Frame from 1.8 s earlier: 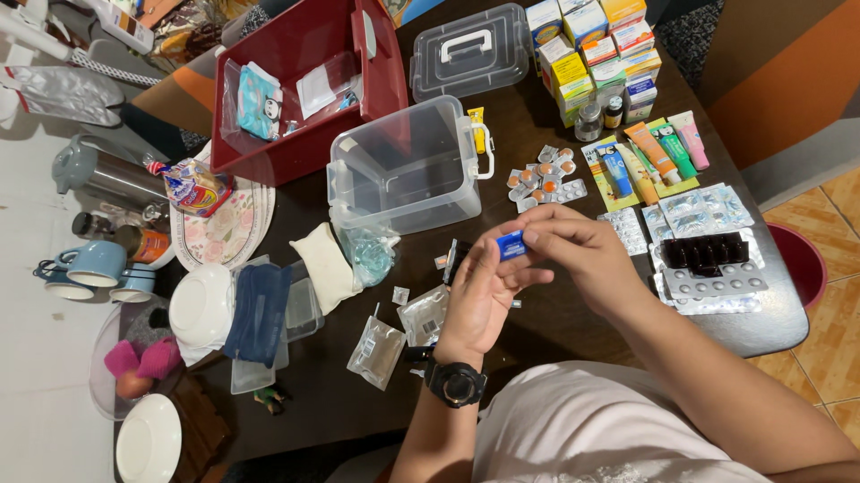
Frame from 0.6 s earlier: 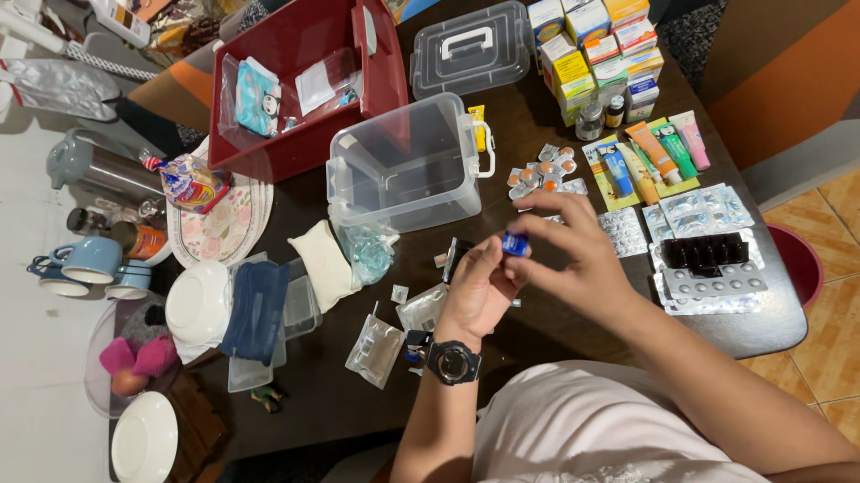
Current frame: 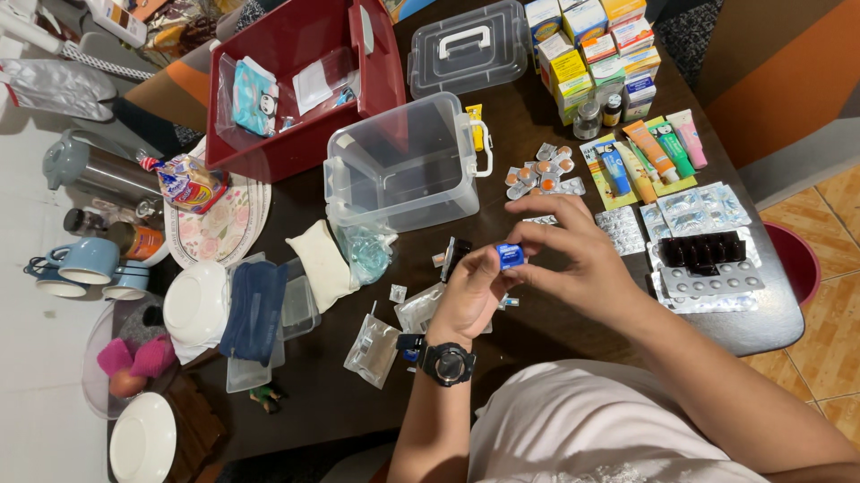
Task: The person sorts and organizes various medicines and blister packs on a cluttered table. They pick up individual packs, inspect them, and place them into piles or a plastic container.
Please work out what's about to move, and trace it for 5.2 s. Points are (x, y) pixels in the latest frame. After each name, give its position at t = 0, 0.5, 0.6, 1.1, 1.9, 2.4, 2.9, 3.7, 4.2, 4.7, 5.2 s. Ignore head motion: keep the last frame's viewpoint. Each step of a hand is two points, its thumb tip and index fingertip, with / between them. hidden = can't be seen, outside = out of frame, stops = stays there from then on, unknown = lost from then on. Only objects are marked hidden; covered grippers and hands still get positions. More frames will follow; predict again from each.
small blue and silver single-tablet pack: (509, 255) (511, 254) (511, 254) (511, 253) (547, 249) (561, 248) (563, 248) stops
small blue single-tablet pack: hidden hidden hidden hidden (491, 271) (491, 271) (496, 264) (500, 208) (515, 214) (515, 224) (517, 238)
left hand: (484, 254)/(517, 251) (486, 249)/(518, 251) (485, 249)/(518, 251) (486, 249)/(519, 251) (473, 270)/(481, 268) (463, 280)/(462, 275) (497, 271)/(499, 263) (498, 212)/(492, 200) (491, 210)/(499, 208) (491, 220)/(496, 221) (493, 240)/(500, 231)
right hand: (515, 273)/(516, 243) (514, 273)/(518, 246) (515, 272)/(519, 245) (514, 273)/(519, 244) (565, 241)/(570, 230) (563, 247)/(561, 236) (569, 246)/(564, 235) (515, 229)/(507, 194) (529, 233)/(527, 198) (530, 242)/(527, 212) (529, 256)/(525, 223)

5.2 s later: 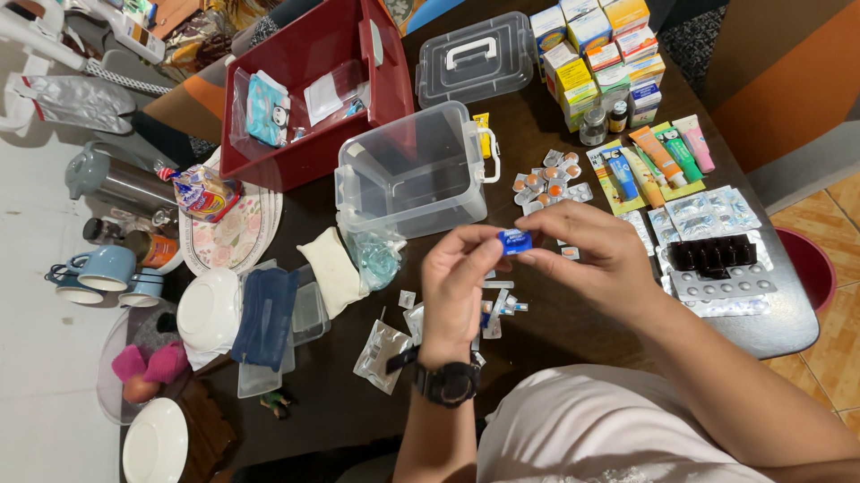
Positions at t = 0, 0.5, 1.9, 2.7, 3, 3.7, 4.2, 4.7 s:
small blue single-tablet pack: (515, 241) (518, 256) (533, 176) (495, 116) stops
small blue single-tablet pack: hidden hidden (460, 295) (460, 295) (460, 295) (464, 274) (507, 245) (527, 243)
left hand: (491, 244)/(498, 235) (499, 258)/(502, 253) (448, 258)/(445, 250) (443, 274)/(441, 271) (452, 284)/(450, 271) (464, 274)/(458, 262) (495, 243)/(490, 232) (509, 248)/(514, 224)
right hand: (527, 260)/(523, 226) (533, 255)/(518, 250) (545, 179)/(546, 174) (567, 176)/(560, 170) (561, 264)/(555, 255) (538, 312)/(528, 288) (534, 260)/(525, 233) (556, 250)/(545, 223)

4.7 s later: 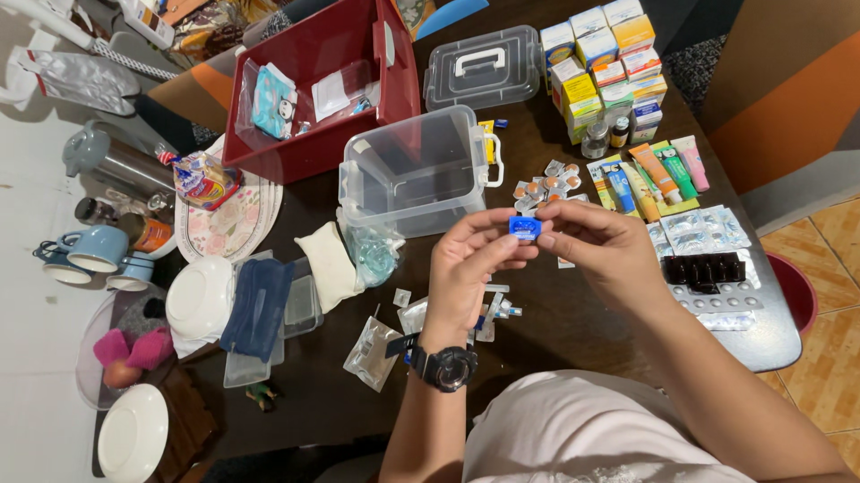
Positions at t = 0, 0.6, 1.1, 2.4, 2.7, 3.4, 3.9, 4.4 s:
small blue single-tablet pack: (524, 228) (492, 237) (501, 251) (508, 251) stops
left hand: (506, 235)/(513, 214) (471, 234)/(493, 223) (490, 234)/(511, 241) (480, 241)/(525, 243) (481, 239)/(522, 241) (480, 242)/(518, 244) (488, 257)/(511, 230) (490, 255)/(509, 228)
right hand: (550, 240)/(542, 215) (516, 263)/(511, 253) (503, 274)/(527, 220) (512, 269)/(533, 221) stops

